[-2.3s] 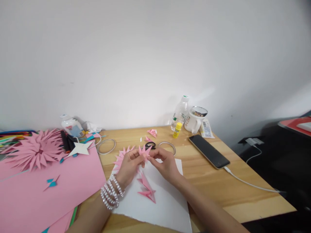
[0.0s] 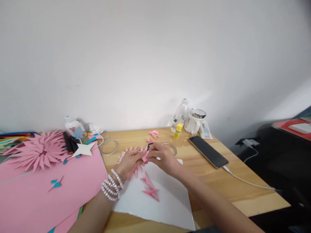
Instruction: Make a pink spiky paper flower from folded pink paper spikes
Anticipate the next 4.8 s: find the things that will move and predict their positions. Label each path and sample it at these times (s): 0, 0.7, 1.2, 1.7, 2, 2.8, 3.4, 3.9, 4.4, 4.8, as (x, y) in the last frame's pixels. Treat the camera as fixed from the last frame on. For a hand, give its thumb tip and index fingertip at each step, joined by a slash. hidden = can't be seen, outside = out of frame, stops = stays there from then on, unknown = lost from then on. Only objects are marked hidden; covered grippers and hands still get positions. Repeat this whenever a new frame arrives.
left hand: (147, 152)/(148, 157) (149, 156)/(148, 162) (149, 156)/(149, 161) (149, 154)/(149, 158) (152, 161)/(150, 155) (151, 159)/(149, 153) (151, 159)/(149, 154) (151, 160)/(149, 155) (153, 163)/(151, 157) (150, 160)/(149, 155)
right hand: (147, 158)/(146, 161) (147, 165)/(147, 167) (147, 166)/(148, 165) (149, 162)/(149, 163) (152, 156)/(149, 159) (150, 154)/(147, 157) (150, 154)/(149, 158) (150, 155)/(148, 158) stops

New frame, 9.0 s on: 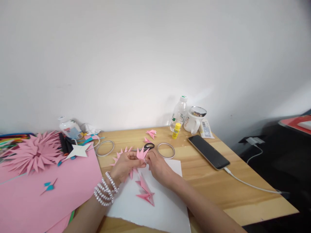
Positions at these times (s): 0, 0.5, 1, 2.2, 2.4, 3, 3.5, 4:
small pink paper spike cluster: (141, 155) (141, 154) (141, 154) (141, 154) (141, 153) (133, 145) (130, 145) (130, 144)
folded pink paper spike: (142, 183) (142, 183) (142, 183) (142, 183) (142, 183) (142, 183) (142, 183) (143, 171)
left hand: (146, 162)/(145, 158) (146, 162)/(144, 158) (146, 161)/(144, 157) (146, 161)/(143, 158) (145, 160)/(142, 158) (139, 150)/(137, 146) (135, 148)/(133, 145) (132, 145)/(133, 148)
right hand: (149, 159)/(146, 163) (147, 158)/(146, 161) (147, 157)/(145, 160) (151, 155)/(147, 156) (151, 151)/(150, 155) (152, 152)/(154, 153) (148, 187)/(145, 174) (145, 174)/(141, 169)

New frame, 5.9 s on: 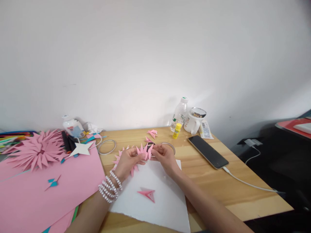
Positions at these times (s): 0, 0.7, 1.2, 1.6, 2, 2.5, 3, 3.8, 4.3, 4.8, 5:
folded pink paper spike: (150, 152) (147, 150) (148, 149) (148, 148) (151, 146) (148, 147) (147, 146) (148, 147) (147, 148) hidden hidden

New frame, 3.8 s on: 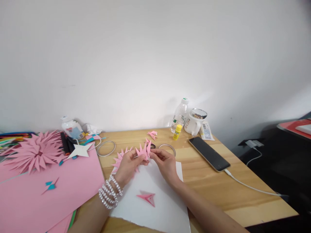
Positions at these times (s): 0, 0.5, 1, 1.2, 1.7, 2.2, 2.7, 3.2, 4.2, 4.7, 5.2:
right hand: (151, 154)/(150, 151) (150, 155)/(149, 153) (148, 157)/(149, 155) (148, 157)/(151, 153) (147, 157)/(147, 158) (151, 153)/(151, 154) (149, 158)/(146, 159) (147, 161)/(146, 161) (145, 164)/(145, 164) (146, 163)/(146, 162) (149, 159)/(146, 160)

